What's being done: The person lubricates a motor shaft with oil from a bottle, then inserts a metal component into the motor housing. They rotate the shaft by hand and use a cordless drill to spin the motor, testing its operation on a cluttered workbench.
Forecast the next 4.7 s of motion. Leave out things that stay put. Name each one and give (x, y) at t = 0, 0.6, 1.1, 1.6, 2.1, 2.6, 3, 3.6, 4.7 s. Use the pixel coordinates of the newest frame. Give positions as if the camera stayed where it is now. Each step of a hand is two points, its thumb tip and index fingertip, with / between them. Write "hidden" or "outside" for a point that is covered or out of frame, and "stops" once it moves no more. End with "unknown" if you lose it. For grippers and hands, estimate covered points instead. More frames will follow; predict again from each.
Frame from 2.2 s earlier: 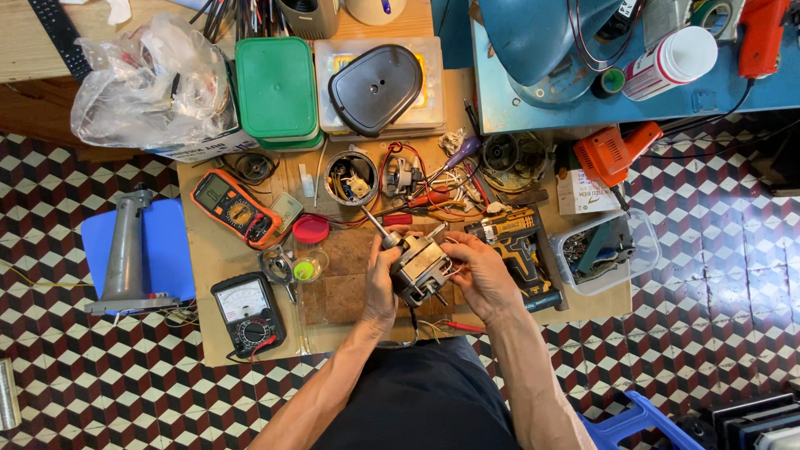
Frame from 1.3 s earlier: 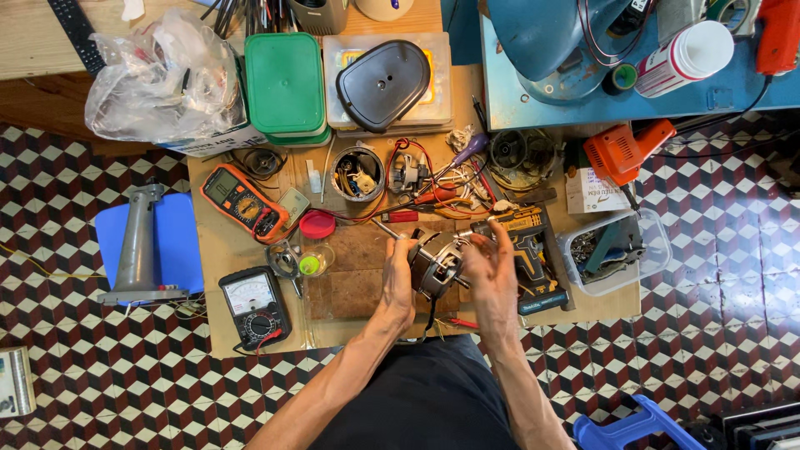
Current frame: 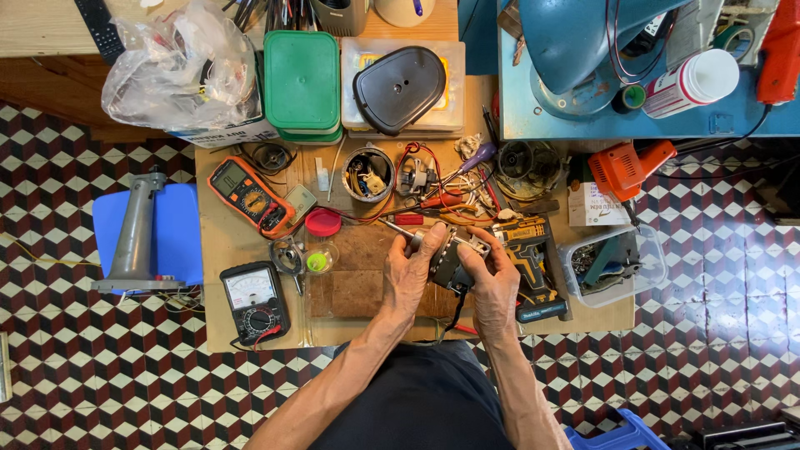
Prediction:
grey electric fan motor with shaft and cable: (455, 260) (456, 258) (455, 259) (448, 260) (417, 252) (411, 267) (433, 277) (437, 281) (422, 290)
left hand: (437, 233)/(433, 239) (437, 234)/(432, 238) (439, 237)/(434, 245) (426, 240)/(432, 245) (386, 223)/(423, 235) (380, 235)/(425, 247) (401, 249)/(432, 255) (406, 253)/(436, 263) (394, 250)/(437, 269)
right hand: (467, 251)/(470, 231) (473, 242)/(467, 234) (469, 243)/(466, 233) (464, 250)/(464, 235) (473, 233)/(445, 224) (456, 289)/(471, 261) (437, 318)/(471, 278) (442, 323)/(470, 283) (442, 324)/(473, 282)

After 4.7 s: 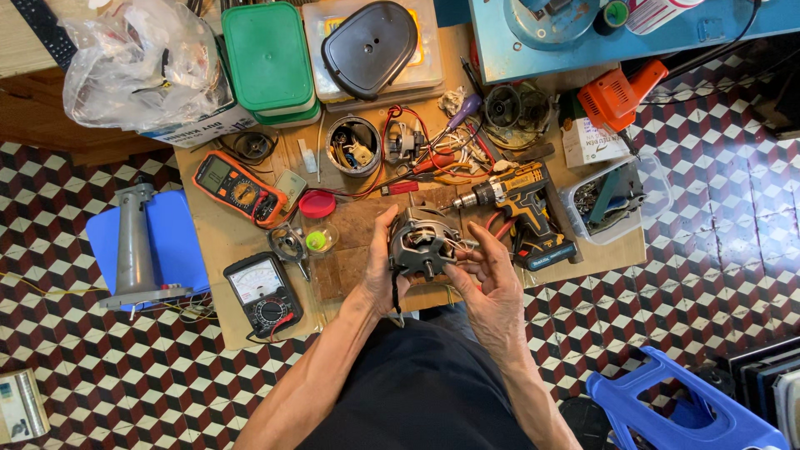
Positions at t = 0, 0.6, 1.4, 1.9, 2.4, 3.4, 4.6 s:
grey electric fan motor with shaft and cable: (422, 245) (435, 241) (433, 228) (425, 230) (429, 234) (417, 233) (449, 233)
left hand: (388, 209)/(434, 223) (403, 207)/(426, 202) (393, 213)/(429, 218) (388, 211)/(421, 216) (389, 218)/(430, 219) (383, 209)/(437, 211) (412, 213)/(428, 196)
right hand: (448, 274)/(472, 228) (461, 270)/(475, 235) (467, 231)/(474, 207) (486, 237)/(490, 222) (494, 248)/(485, 238) (493, 260)/(484, 246) (435, 234)/(465, 201)

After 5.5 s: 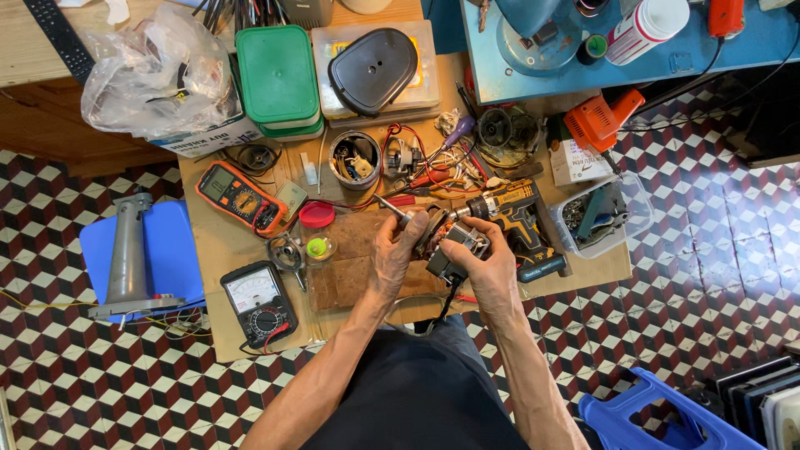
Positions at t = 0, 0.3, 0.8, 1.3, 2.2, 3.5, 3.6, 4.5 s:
grey electric fan motor with shaft and cable: (452, 247) (451, 248) (454, 244) (451, 246) (410, 247) (375, 220) stops
yellow and black cordless drill: (510, 205) (510, 205) (510, 205) (510, 205) (510, 205) (623, 245) (607, 252) (544, 234)
left hand: (419, 220)/(422, 222) (422, 214)/(419, 238) (429, 216)/(435, 224) (428, 222)/(435, 218) (376, 221)/(414, 223) (323, 202)/(367, 192) (323, 201)/(363, 196) (331, 200)/(364, 194)
right hand: (448, 246)/(464, 221) (437, 253)/(463, 220) (440, 249)/(467, 218) (426, 269)/(472, 214) (399, 255)/(437, 200) (579, 288)/(586, 248) (571, 290)/(576, 248) (519, 275)/(517, 234)

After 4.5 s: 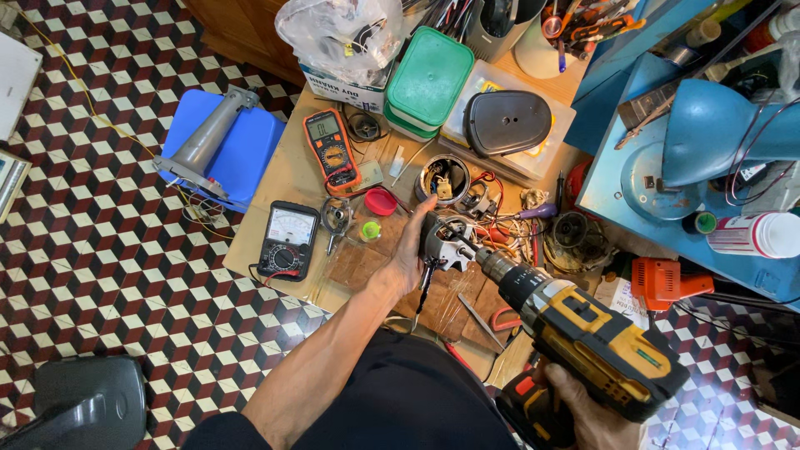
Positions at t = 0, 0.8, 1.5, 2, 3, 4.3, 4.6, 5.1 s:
grey electric fan motor with shaft and cable: (448, 241) (448, 241) (457, 240) (465, 244) (463, 251) (451, 221) stops
yellow and black cordless drill: (594, 346) (590, 339) (609, 373) (611, 377) (598, 374) (627, 392) (604, 373) (586, 364)
left hand: (432, 199)/(454, 211) (431, 199)/(452, 215) (439, 198)/(449, 202) (450, 203)/(449, 201) (453, 210)/(446, 211) (435, 198)/(473, 210) (433, 200)/(475, 211) (429, 193)/(465, 202)
right hand: (553, 365)/(570, 331) (549, 358)/(564, 327) (545, 367)/(554, 354) (548, 373)/(560, 363) (540, 378)/(549, 365) (573, 400)/(584, 379) (555, 387)/(558, 376) (550, 382)/(552, 368)

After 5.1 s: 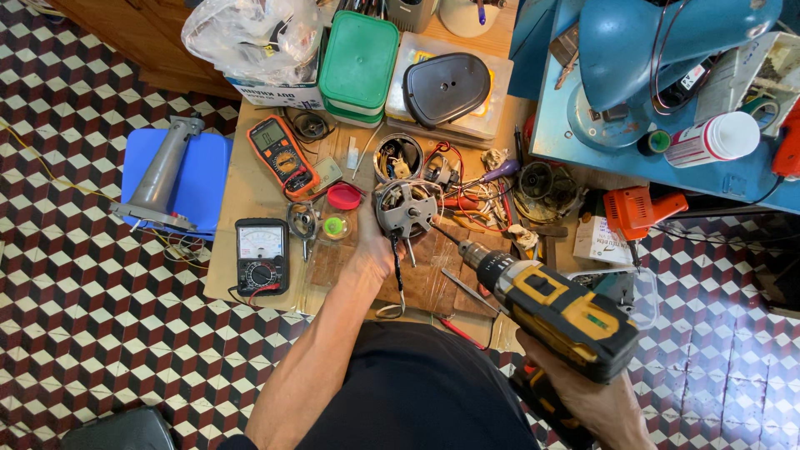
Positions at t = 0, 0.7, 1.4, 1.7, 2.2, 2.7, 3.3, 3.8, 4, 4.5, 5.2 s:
grey electric fan motor with shaft and cable: (406, 210) (395, 216) (394, 216) (393, 219) (395, 221) (394, 161) (387, 156) (394, 168) (406, 233) (404, 249) (409, 255)
yellow and black cordless drill: (560, 318) (491, 260) (481, 262) (477, 263) (499, 285) (523, 280) (522, 273) stops
round metal tin of small parts: (399, 159) (399, 159) (399, 159) (399, 159) (399, 159) hidden hidden (416, 168) hidden hidden hidden
left hand: (377, 187)/(415, 187) (373, 194)/(409, 201) (368, 195)/(411, 205) (366, 201)/(408, 208) (366, 196)/(405, 206) (368, 139)/(407, 151) (363, 139)/(398, 148) (367, 149)/(400, 157) (374, 213)/(406, 225) (373, 241)/(409, 235) (421, 280)/(379, 224)
right hand: (527, 344)/(529, 329) (493, 287)/(495, 267) (491, 290)/(503, 272) (489, 289)/(501, 260) (504, 313)/(508, 285) (505, 296)/(501, 291) (459, 216)/(463, 211) (421, 182)/(425, 171) (424, 233)/(425, 217) (406, 267)/(434, 227) (466, 269)/(475, 231)

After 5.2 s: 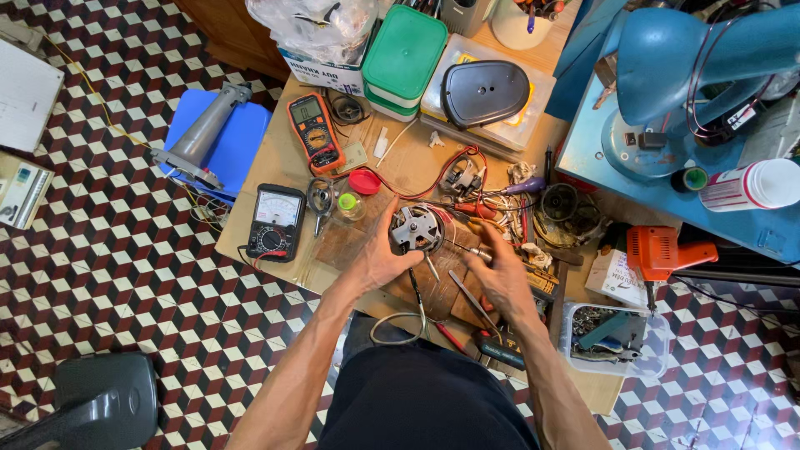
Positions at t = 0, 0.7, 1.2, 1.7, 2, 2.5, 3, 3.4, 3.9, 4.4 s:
yellow and black cordless drill: (536, 289) (523, 279) (592, 404) (455, 361) (463, 352) (482, 349) (478, 353) (444, 347) (441, 319) (419, 286)
left hand: (421, 255)/(393, 195) (394, 266)/(392, 197) (399, 267)/(427, 196) (422, 267)/(429, 207) (418, 263)/(425, 202) (415, 260)/(421, 199) (416, 266)/(416, 193) (414, 261)/(418, 194) (413, 266)/(423, 199) (417, 272)/(432, 202)
right hand: (468, 257)/(486, 224) (501, 304)/(534, 303) (525, 395)/(549, 381) (408, 372)/(423, 352) (414, 356)/(442, 345) (434, 351)/(446, 355) (426, 356)/(442, 359) (399, 357)/(421, 341) (413, 348)/(437, 338) (383, 302)/(413, 290)

